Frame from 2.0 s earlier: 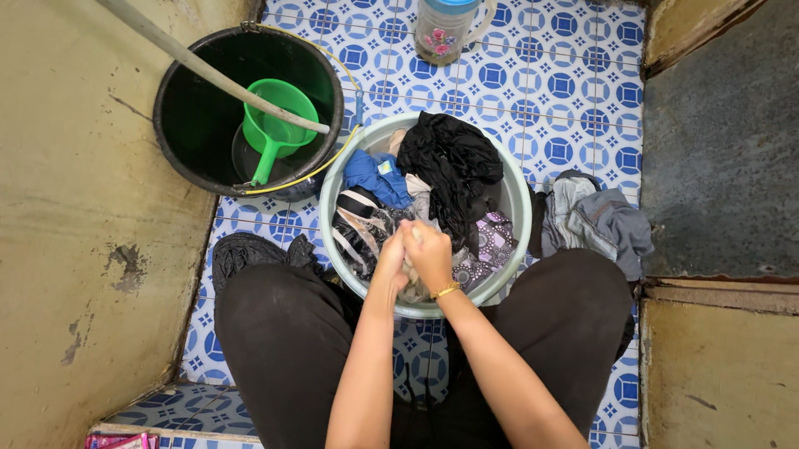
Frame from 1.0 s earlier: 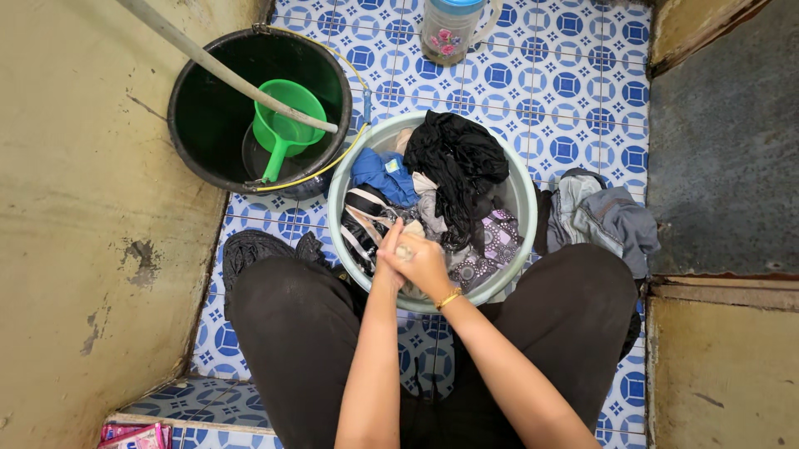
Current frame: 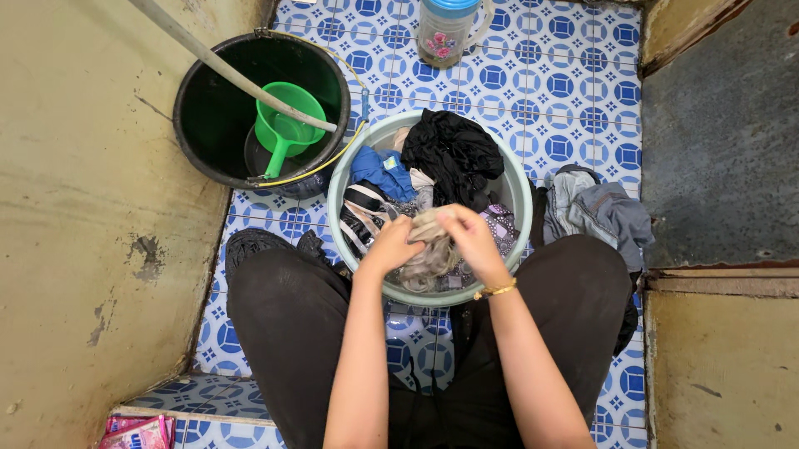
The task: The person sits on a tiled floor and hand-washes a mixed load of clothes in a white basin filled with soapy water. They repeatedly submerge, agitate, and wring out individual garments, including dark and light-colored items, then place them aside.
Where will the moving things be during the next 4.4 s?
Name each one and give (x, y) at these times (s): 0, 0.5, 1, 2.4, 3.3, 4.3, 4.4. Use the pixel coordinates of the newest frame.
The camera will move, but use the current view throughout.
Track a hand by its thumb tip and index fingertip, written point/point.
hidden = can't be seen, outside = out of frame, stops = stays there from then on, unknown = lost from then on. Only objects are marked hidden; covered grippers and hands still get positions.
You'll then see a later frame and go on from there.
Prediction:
beige garment: (428, 247) (417, 246) (443, 233) (411, 264) stops
left hand: (425, 247)/(415, 230) (414, 219)/(415, 212) (419, 246)/(421, 238) (407, 249)/(395, 237) (396, 236)/(408, 246) (395, 230)/(393, 235) (401, 242)/(392, 239)
right hand: (442, 221)/(435, 222) (411, 241)/(420, 215) (461, 201)/(455, 194) (416, 253)/(416, 241) (417, 262)/(417, 247) (415, 236)/(423, 227) (413, 261)/(415, 246)

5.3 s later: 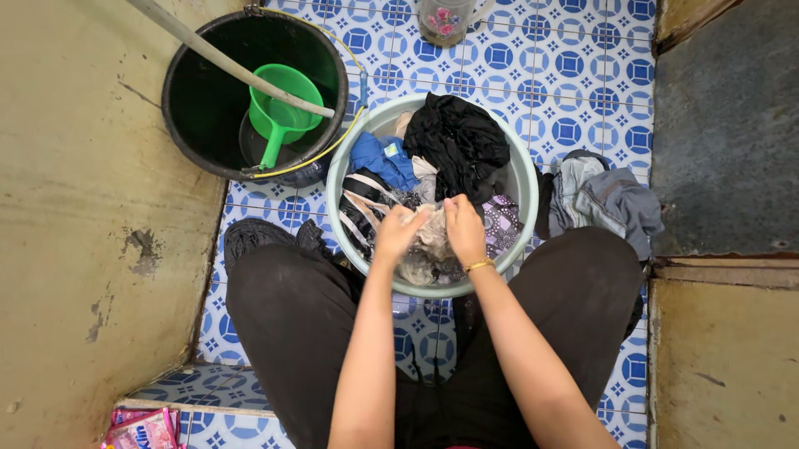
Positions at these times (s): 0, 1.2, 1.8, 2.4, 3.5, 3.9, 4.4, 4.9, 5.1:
beige garment: (427, 243) (421, 236) (425, 239) (425, 241) (420, 248) (417, 255) (425, 248) (418, 252) (416, 257)
left hand: (425, 216)/(411, 223) (407, 229)/(391, 197) (409, 221)/(391, 209) (401, 228)/(388, 224) (409, 222)/(422, 224) (408, 236)/(407, 235) (419, 214)/(434, 220) (416, 243)/(405, 233) (402, 227)/(410, 225)
right hand: (449, 201)/(453, 208) (438, 239)/(448, 222) (440, 226)/(453, 215) (451, 215)/(460, 203) (427, 219)/(435, 221) (419, 249)/(421, 240) (433, 206)/(434, 216) (415, 265)/(417, 251) (407, 232)/(408, 231)

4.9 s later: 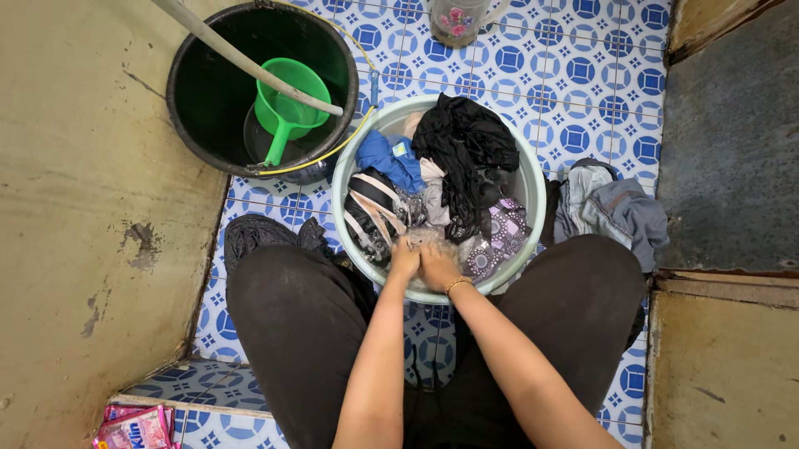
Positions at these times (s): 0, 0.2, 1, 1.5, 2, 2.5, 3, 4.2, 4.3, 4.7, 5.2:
beige garment: (423, 249) (421, 255) (425, 246) (435, 224) (452, 213) (421, 248) (420, 245) (430, 235) (419, 243) (419, 251) (429, 247)
left hand: (421, 241)/(411, 230) (408, 224)/(416, 222) (417, 249)/(411, 233) (416, 203)/(412, 193) (450, 239)/(449, 201) (405, 233)/(397, 218) (419, 204)/(415, 218) (407, 217)/(403, 218) (409, 226)/(404, 216) (414, 232)/(406, 228) (427, 217)/(439, 225)
right hand: (420, 263)/(422, 249) (414, 230)/(415, 229) (423, 259)/(424, 246) (460, 197)/(466, 195) (463, 188)/(472, 170) (434, 248)/(438, 231) (423, 240)/(427, 215) (463, 196)/(463, 194) (431, 223)/(436, 209) (416, 239)/(418, 230) (442, 201)/(447, 216)

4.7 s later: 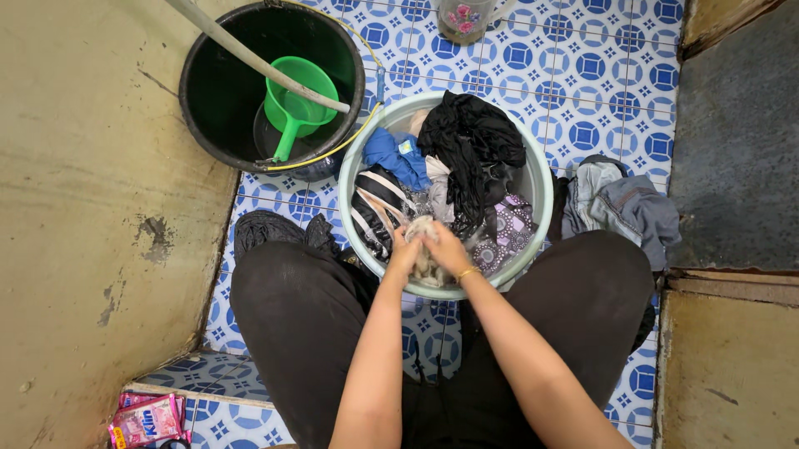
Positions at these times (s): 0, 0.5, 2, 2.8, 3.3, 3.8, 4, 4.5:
left hand: (418, 230)/(410, 226) (430, 215)/(443, 223) (421, 230)/(423, 233) (413, 193)/(414, 206) (418, 228)/(407, 224) (410, 240)/(394, 226) (421, 212)/(409, 207) (404, 198)/(410, 204)
right hand: (420, 237)/(422, 228) (446, 199)/(451, 214) (428, 257)/(428, 237) (456, 193)/(451, 207) (447, 227)/(447, 232) (432, 257)/(444, 245) (439, 239)/(448, 208) (450, 234)/(467, 219)

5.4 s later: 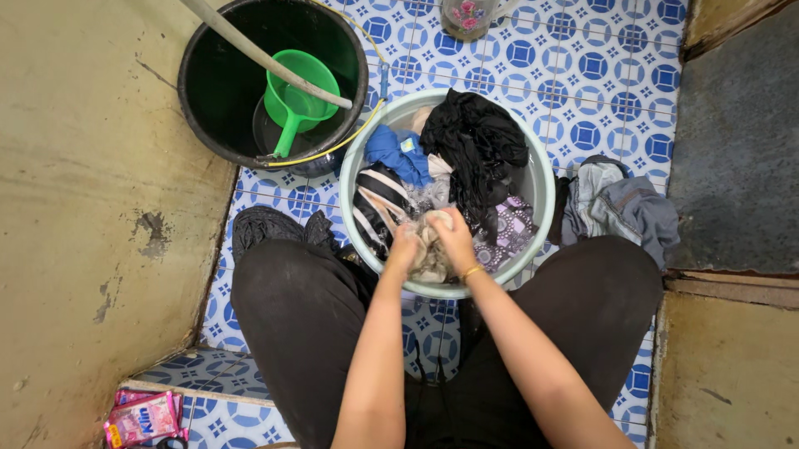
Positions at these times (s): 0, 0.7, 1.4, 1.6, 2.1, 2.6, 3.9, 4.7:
beige garment: (429, 247) (427, 246) (412, 244) (421, 248) (421, 252) (418, 250) (432, 247) (420, 247)
left hand: (421, 237)/(415, 225) (414, 222)/(420, 223) (401, 219)/(413, 218) (414, 220)/(429, 222) (409, 226)/(418, 229) (410, 216)/(422, 217) (422, 220)/(433, 224) (413, 212)/(427, 222)
right hand: (431, 217)/(434, 214) (437, 221)/(447, 211) (392, 262)/(402, 240) (413, 225)/(422, 226) (424, 258)/(420, 236) (409, 227)/(411, 231) (440, 210)/(450, 218) (407, 223)/(418, 227)

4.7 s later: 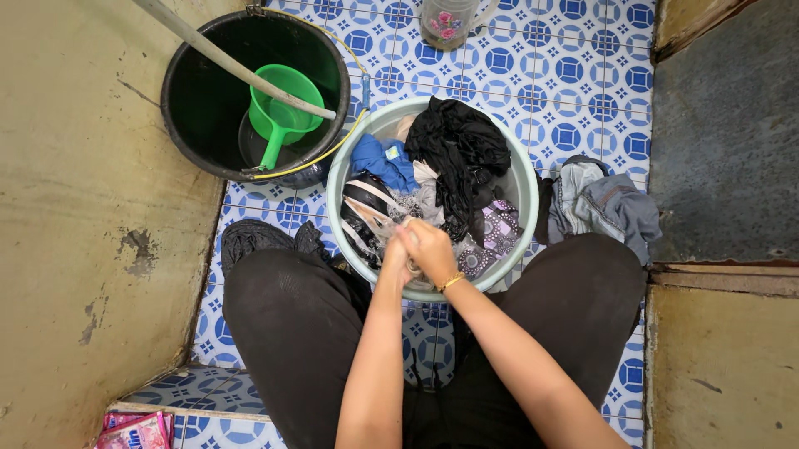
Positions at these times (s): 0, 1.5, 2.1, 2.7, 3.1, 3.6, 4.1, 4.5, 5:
beige garment: (412, 253) (429, 244) (423, 258) (426, 239) (458, 237) (455, 238) (420, 254) (308, 251) (225, 251)
left hand: (403, 218)/(417, 228) (426, 230)/(420, 213) (420, 265)/(403, 241) (396, 200)/(424, 203) (447, 219)/(445, 199) (456, 207)/(449, 214) (420, 205)/(416, 192) (254, 245)/(251, 229) (194, 268)/(198, 254)
right hand: (397, 230)/(408, 233) (442, 248)/(451, 207) (424, 256)/(427, 244) (424, 230)/(427, 221) (489, 203)/(453, 195) (466, 201)/(454, 220) (430, 211)/(425, 208) (354, 218)/(354, 220) (313, 229)/(308, 230)

